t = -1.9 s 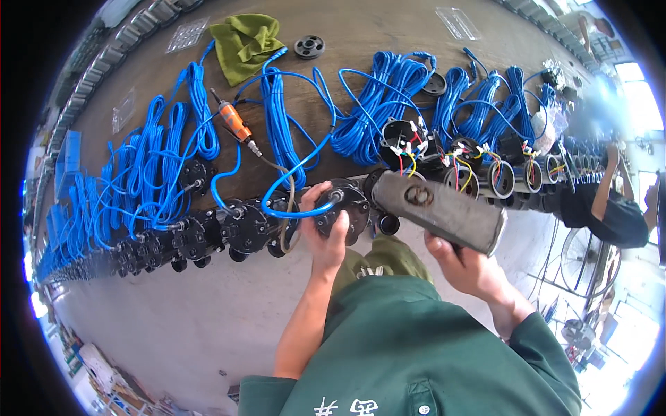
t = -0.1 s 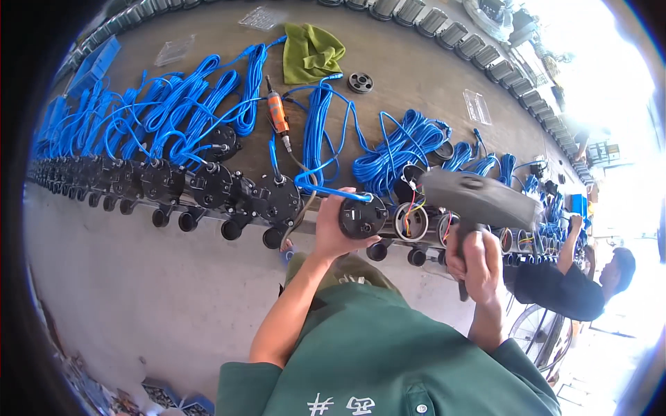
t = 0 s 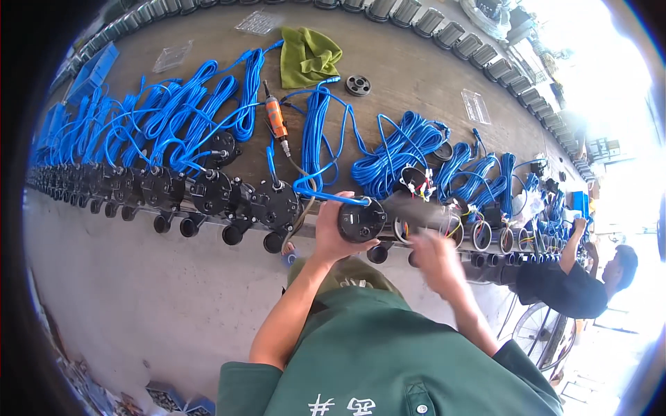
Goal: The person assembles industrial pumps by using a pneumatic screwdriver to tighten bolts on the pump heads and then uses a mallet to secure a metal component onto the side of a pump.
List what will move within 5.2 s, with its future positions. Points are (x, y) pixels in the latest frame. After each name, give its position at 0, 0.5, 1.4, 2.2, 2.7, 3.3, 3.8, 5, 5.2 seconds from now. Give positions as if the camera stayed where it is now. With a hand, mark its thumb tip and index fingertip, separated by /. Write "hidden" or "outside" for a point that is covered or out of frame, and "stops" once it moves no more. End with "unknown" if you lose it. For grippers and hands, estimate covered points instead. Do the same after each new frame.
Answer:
steel-headed hammer: (418, 216) (355, 228) (423, 244) (426, 250) (417, 247) (415, 251) (481, 241) (491, 231) (491, 231)
black-capped pump with blue cable: (361, 220) (361, 217) (329, 233) (330, 231) (332, 232) (329, 231) (350, 215) stops
black pump head cap with blue cable: (414, 181) (414, 181) (414, 181) (414, 181) (414, 181) (414, 181) (410, 179) (425, 188) (438, 208)
left hand: (373, 240)/(350, 197) (365, 240)/(348, 196) (342, 254)/(338, 247) (342, 253)/(333, 245) (345, 259)/(336, 252) (340, 262)/(333, 253) (412, 174)/(400, 163) (429, 215)/(422, 206) (426, 222)/(419, 209)
right hand: (414, 240)/(416, 248) (365, 251)/(378, 258) (424, 259)/(412, 277) (427, 262)/(413, 279) (408, 263)/(403, 280) (407, 268)/(402, 279) (482, 252)/(493, 248) (440, 170)/(426, 167) (453, 191)/(438, 185)

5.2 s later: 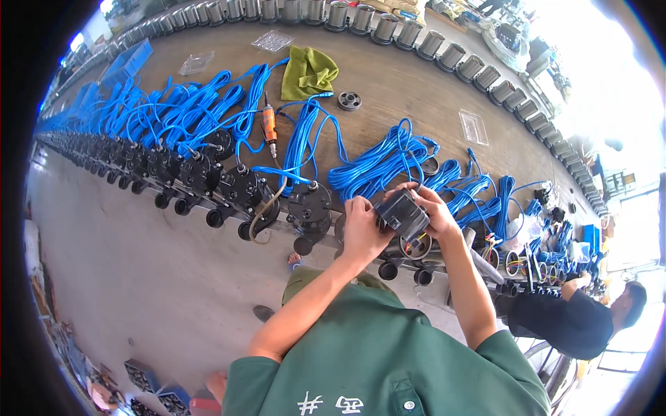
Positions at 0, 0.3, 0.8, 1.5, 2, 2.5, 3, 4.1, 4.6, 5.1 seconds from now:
steel-headed hammer: (472, 250) (472, 250) (472, 250) (472, 250) (472, 250) (472, 250) (472, 250) (464, 253) (472, 276) (404, 265)
black pump head cap with blue cable: (403, 214) (389, 212) (380, 218) (385, 217) (385, 217) (387, 213) (378, 220) (363, 223) (364, 226) (366, 227)
left hand: (389, 227)/(382, 213) (376, 228)/(365, 196) (371, 242)/(347, 208) (375, 242)/(358, 210) (371, 237)/(364, 214) (365, 226)/(365, 213) (361, 245)/(362, 230) (368, 222)/(369, 204) (366, 225)/(367, 206) (366, 226)/(367, 207)
right hand: (413, 194)/(400, 188) (404, 191)/(393, 189) (399, 199)/(392, 194) (405, 196)/(398, 192) (405, 195)/(400, 195) (405, 192)/(400, 191) (399, 198)/(395, 196) (475, 261)/(480, 237) (453, 277)/(452, 277) (400, 276)/(397, 283)

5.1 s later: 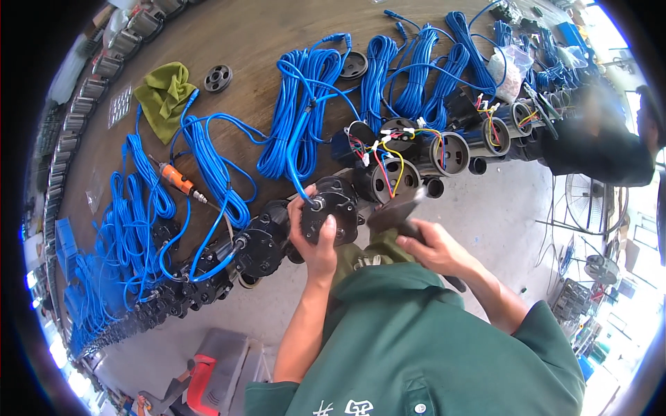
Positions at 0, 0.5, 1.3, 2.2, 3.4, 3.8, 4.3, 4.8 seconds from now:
steel-headed hammer: (401, 215) (417, 193) (420, 197) (409, 206) (420, 197) (504, 247) (466, 241) (426, 194)
left hand: (327, 219)/(314, 192) (330, 220)/(314, 193) (346, 221)/(309, 191) (363, 226)/(311, 191) (369, 224)/(311, 197) (362, 228)/(312, 195) stops
right hand: (401, 239)/(405, 240) (411, 220)/(414, 226) (415, 236)/(407, 235) (402, 251)/(402, 242) (411, 250)/(419, 251) (420, 269)/(426, 268) (412, 265)/(418, 271) (428, 270)/(432, 278)

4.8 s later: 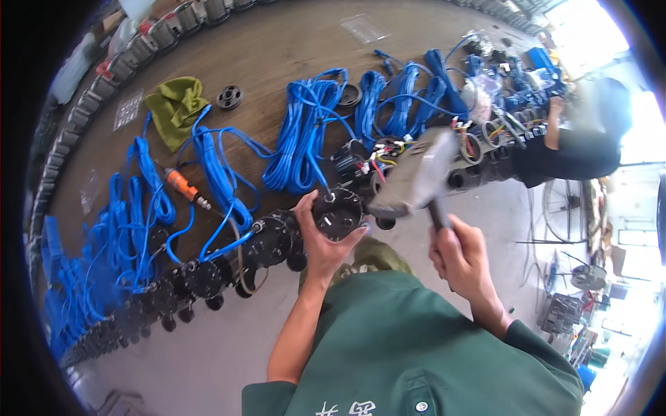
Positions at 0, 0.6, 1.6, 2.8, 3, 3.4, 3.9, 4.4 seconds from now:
steel-headed hammer: (421, 180) (368, 206) (423, 243) (444, 188) (394, 222) (415, 201) (409, 213) (392, 274)
black pump head cap with blue cable: (338, 214) (316, 208) (312, 226) (325, 225) (331, 225) stops
cylindrical metal pump body: hidden (356, 208) (327, 213) hidden hidden hidden hidden hidden
left hand: (363, 229)/(318, 194) (333, 220)/(305, 196) (295, 195)/(294, 206) (348, 234)/(348, 237) (348, 232)/(344, 233) (351, 237)/(344, 236) (356, 238)/(350, 238) (357, 240)/(340, 233)
right hand: (431, 232)/(433, 247) (403, 257)/(408, 257) (433, 244)/(433, 238) (435, 211)/(431, 228) (401, 237)/(409, 250) (419, 219)/(425, 234) (407, 235)/(415, 246) (395, 265)/(399, 259)

